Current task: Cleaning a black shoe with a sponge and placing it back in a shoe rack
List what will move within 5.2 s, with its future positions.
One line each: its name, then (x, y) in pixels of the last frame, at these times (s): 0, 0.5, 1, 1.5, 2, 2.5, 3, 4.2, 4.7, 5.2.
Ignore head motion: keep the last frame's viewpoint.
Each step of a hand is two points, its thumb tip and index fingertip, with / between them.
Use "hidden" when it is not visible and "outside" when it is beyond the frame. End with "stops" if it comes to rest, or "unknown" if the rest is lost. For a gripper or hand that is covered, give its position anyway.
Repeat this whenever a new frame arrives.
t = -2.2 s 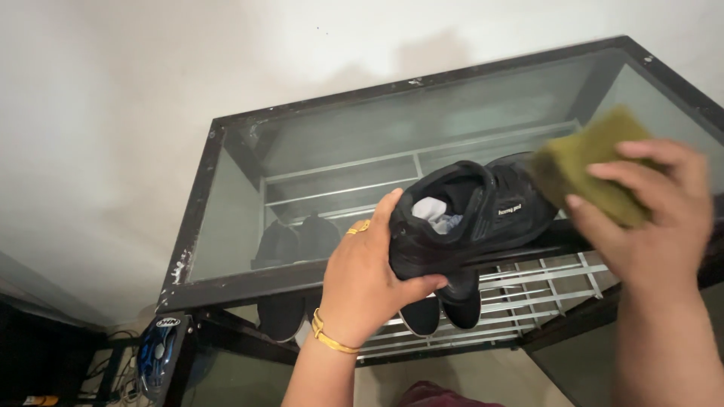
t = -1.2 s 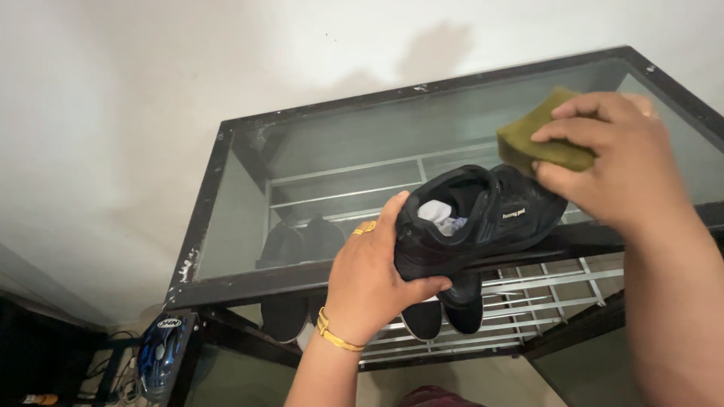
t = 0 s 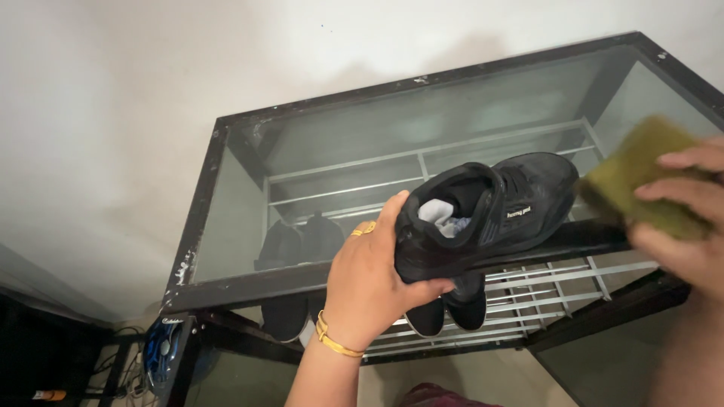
black strap shoe with white label: (486, 217) (485, 219) (478, 219) (484, 203) (488, 205) (485, 207) (487, 208) (481, 196) (475, 201) (473, 201)
yellow-green sponge: (647, 181) (647, 189) (590, 211) (524, 277) (483, 292) (545, 283) (548, 261) (528, 267) (547, 254) (583, 205)
left hand: (450, 288)/(405, 195) (436, 289)/(408, 197) (438, 291)/(412, 199) (448, 296)/(415, 203) (445, 288)/(417, 203) (427, 276)/(413, 202) (425, 285)/(439, 214) (435, 281)/(437, 213) (430, 283)/(436, 216) (428, 288)/(435, 217)
right hand: (636, 216)/(646, 192) (608, 219)/(641, 199) (562, 262)/(602, 237) (481, 316)/(502, 319) (460, 347)/(466, 336) (500, 328)/(533, 327) (516, 308)/(528, 310) (485, 302)/(492, 305) (516, 277)/(534, 290) (549, 235)/(564, 226)

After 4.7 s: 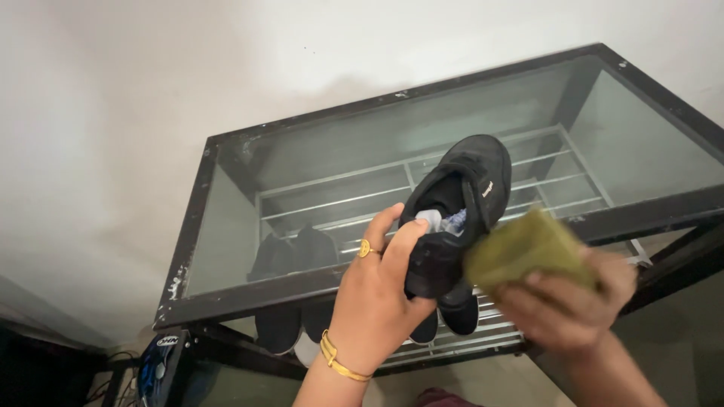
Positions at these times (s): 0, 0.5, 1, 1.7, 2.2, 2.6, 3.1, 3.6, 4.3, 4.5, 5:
black strap shoe with white label: (458, 209) (457, 209) (461, 213) (443, 200) (440, 202) (436, 206) (426, 207) (434, 219) (427, 206) stops
yellow-green sponge: (529, 258) (562, 209) (541, 252) (521, 272) (537, 259) (535, 249) (583, 236) (573, 265) (559, 249) (577, 250) (538, 243)
left hand: (420, 290)/(422, 225) (418, 295)/(421, 226) (426, 288)/(424, 228) (442, 276)/(430, 227) (443, 236)/(434, 246) (454, 233)/(425, 257) (452, 223)/(424, 256) (396, 229)/(418, 216) (443, 245)/(435, 227) (447, 248)/(433, 232) (449, 248)/(435, 225)
right hand: (502, 281)/(518, 292) (532, 239)/(545, 230) (505, 273)/(514, 295) (492, 313)/(511, 305) (516, 289)/(534, 287) (516, 279)/(534, 278) (549, 257)/(577, 254) (539, 295)/(566, 292) (505, 287)/(529, 299) (526, 266)/(543, 300) (499, 270)/(516, 269)

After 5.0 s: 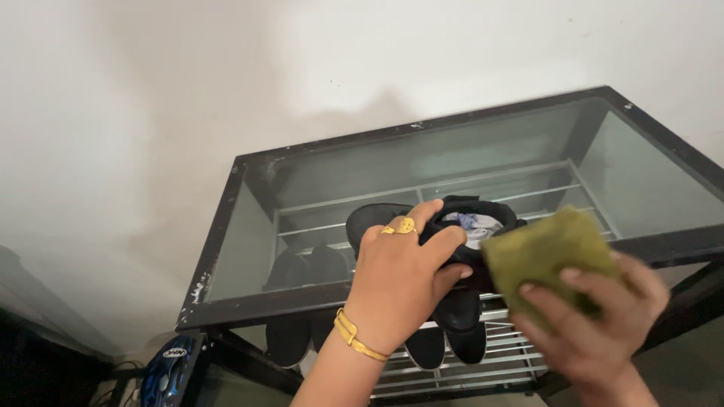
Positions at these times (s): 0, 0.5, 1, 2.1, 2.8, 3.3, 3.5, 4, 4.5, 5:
black strap shoe with white label: (441, 228) (437, 248) (446, 253) (443, 251) (449, 261) (408, 257) (414, 259) (411, 261) (408, 269) (418, 269)
yellow-green sponge: (552, 269) (586, 274) (614, 266) (503, 306) (604, 276) (525, 269) (573, 227) (499, 234) (468, 228) (467, 173)
left hand: (464, 269)/(452, 246) (422, 283)/(412, 210) (431, 291)/(417, 225) (440, 327)/(374, 252) (445, 324)/(401, 296) (416, 330)/(396, 318) (406, 326)/(404, 328) (411, 337)/(407, 341) stops
right hand: (513, 294)/(531, 294) (561, 290)/(546, 319) (576, 274)/(600, 270) (471, 354)/(490, 341) (544, 313)/(559, 335) (495, 325)/(510, 330) (546, 260)/(567, 248) (509, 290)/(489, 265) (490, 268)/(472, 259) (479, 213)/(470, 210)

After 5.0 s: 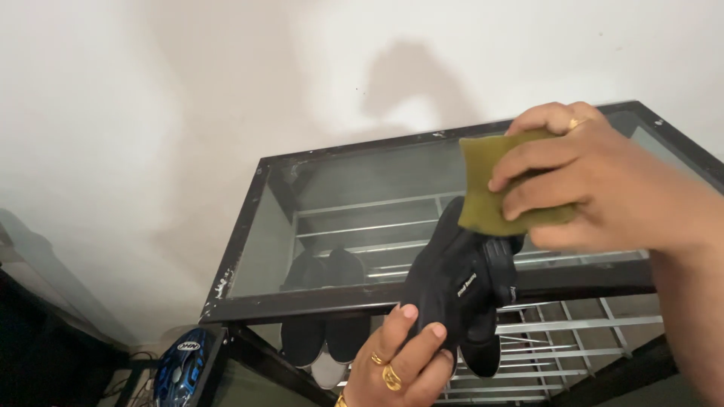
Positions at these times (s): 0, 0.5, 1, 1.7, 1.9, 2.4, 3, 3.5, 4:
black strap shoe with white label: (456, 277) (443, 284) (449, 279) (425, 289) (431, 281) (423, 291) (415, 291) (413, 295) hidden
yellow-green sponge: (515, 184) (501, 231) (496, 210) (481, 228) (506, 167) (502, 188) (516, 183) (538, 187) (516, 173)
left hand: (448, 343)/(444, 353) (444, 342)/(443, 353) (439, 338)/(439, 353) (425, 361)/(416, 365) (419, 369)/(414, 372) (406, 386)/(400, 370) (392, 383)/(383, 372) (396, 360)/(381, 349) unknown
right hand: (525, 225)/(516, 222) (517, 275)/(491, 257) (515, 238)/(493, 225) (489, 276)/(472, 246) (503, 203)/(493, 174) (515, 213)/(499, 185) (526, 217)/(514, 195) (530, 224)/(524, 197) (515, 209)/(499, 182)

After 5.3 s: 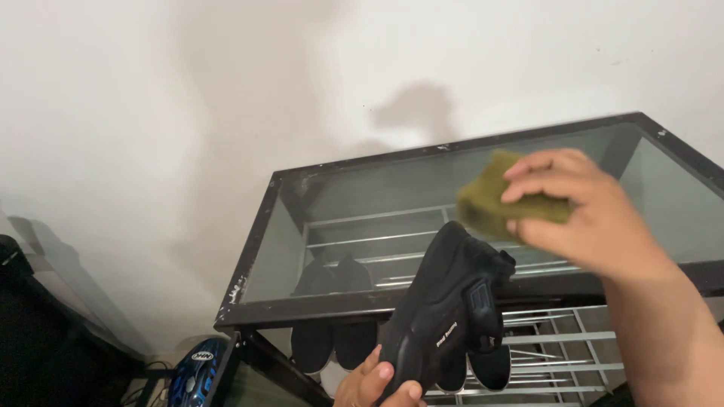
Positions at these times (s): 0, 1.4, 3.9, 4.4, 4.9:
black strap shoe with white label: (443, 311) (424, 308) (440, 323) (420, 363) (401, 399)
yellow-green sponge: (507, 199) (486, 293) (584, 232) stops
right hand: (517, 226)/(502, 199) (482, 336)/(484, 305) (444, 396)/(436, 378) unknown

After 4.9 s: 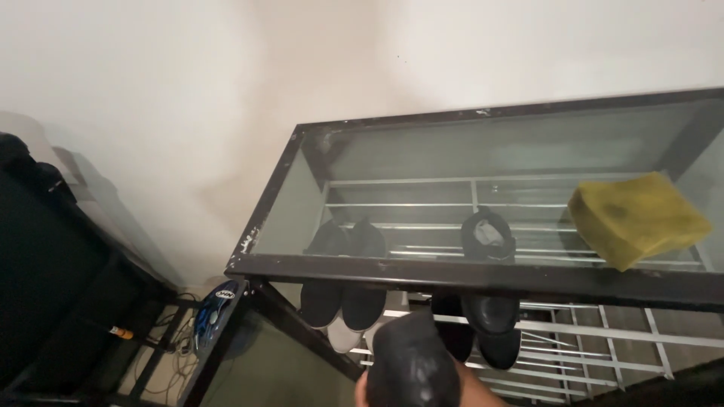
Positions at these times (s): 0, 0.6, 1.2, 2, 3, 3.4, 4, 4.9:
black strap shoe with white label: (414, 364) (434, 318) (449, 278) stops
matching black shoe: (490, 269) (490, 269) (502, 261) (496, 264) (500, 264) (504, 264) (511, 262) (522, 260)
left hand: (436, 339)/(428, 315) (434, 378)/(420, 333) (442, 327)/(428, 300) (441, 320)/(432, 310) (444, 327)/(416, 300) stops
right hand: (426, 336)/(401, 345) (455, 377)/(461, 331) (522, 334)/(538, 321) (512, 335)/(537, 316) stops

